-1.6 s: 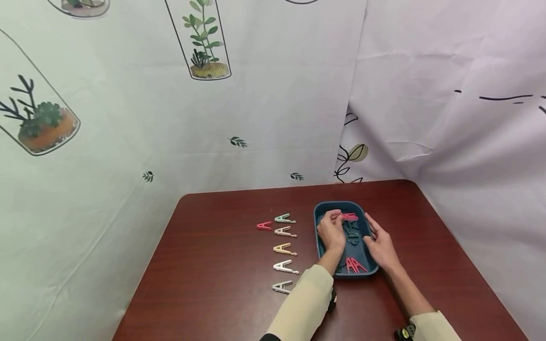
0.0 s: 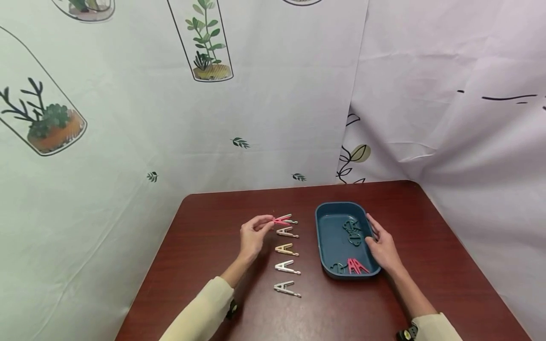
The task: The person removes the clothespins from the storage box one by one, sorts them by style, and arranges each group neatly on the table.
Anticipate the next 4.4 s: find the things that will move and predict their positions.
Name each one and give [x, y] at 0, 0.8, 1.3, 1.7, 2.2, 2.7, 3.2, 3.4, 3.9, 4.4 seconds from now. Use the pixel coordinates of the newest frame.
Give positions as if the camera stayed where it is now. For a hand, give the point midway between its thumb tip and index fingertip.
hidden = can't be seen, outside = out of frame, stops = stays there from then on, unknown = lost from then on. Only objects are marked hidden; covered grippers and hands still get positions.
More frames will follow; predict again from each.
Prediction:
red clothespin: [281, 221] [266, 239] stops
left hand: [270, 222] [254, 239] [253, 241] [253, 241] [252, 241] [243, 216] [275, 195] [299, 196] [343, 220] [358, 249]

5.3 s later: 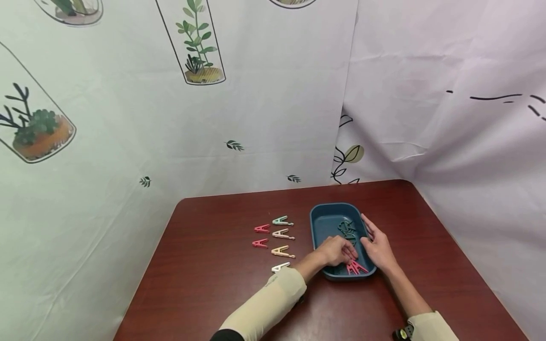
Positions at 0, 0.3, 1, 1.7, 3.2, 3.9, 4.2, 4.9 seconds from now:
red clothespin: [360, 267] [360, 263] [361, 263] [363, 263] [362, 262] [353, 254] [346, 251] [296, 240]
left hand: [353, 265] [353, 262] [354, 263] [359, 265] [361, 269] [350, 256] [342, 252] [288, 243]

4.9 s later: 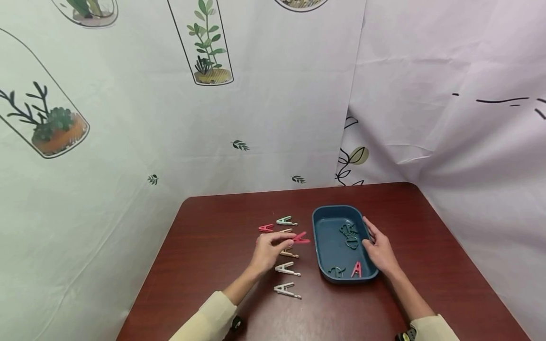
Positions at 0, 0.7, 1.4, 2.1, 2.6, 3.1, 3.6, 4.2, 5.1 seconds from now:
red clothespin: [300, 239] [264, 250] [264, 259] stops
left hand: [292, 242] [255, 253] [254, 259] [253, 259] [254, 260] [243, 229] [264, 201] [324, 215] [355, 246]

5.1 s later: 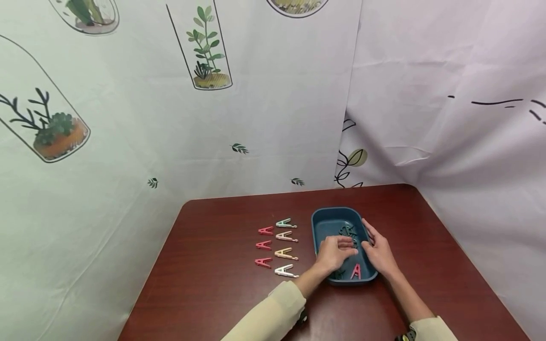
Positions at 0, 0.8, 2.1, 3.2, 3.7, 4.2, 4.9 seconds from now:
red clothespin: [357, 272] [356, 272] hidden [370, 272] [362, 269] [351, 257] [314, 253]
left hand: [354, 248] [359, 264] [369, 280] [371, 277] [365, 267] [350, 254] [306, 252]

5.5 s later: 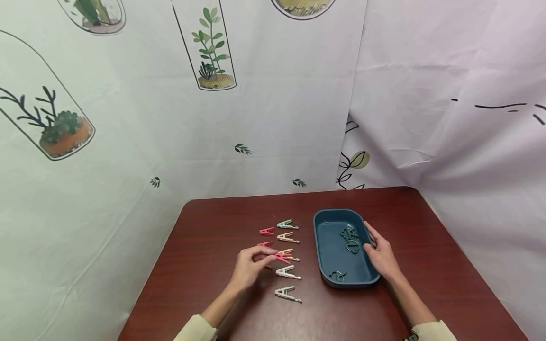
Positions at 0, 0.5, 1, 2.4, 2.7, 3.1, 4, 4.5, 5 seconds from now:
red clothespin: [283, 257] [266, 268] [263, 278] [263, 282] stops
left hand: [273, 259] [255, 271] [252, 281] [251, 287] [250, 287] [246, 278] [269, 206] [315, 203] [334, 214]

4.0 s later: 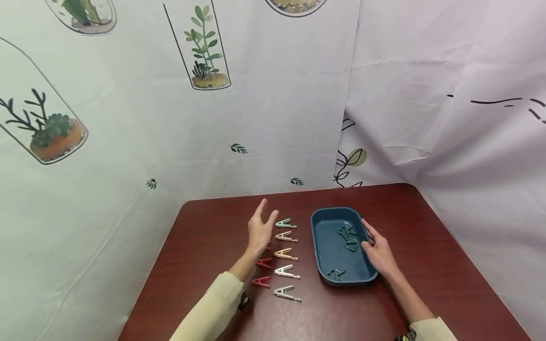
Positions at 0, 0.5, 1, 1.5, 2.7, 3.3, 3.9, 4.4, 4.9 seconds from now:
dark green clip: [347, 231] [347, 231] [347, 231] [347, 231] [349, 228] [350, 228] [351, 226] [355, 225] [343, 215]
left hand: [267, 206] [312, 202] [332, 212] [340, 224] [348, 226] [353, 226] [353, 224] [352, 220] [337, 211]

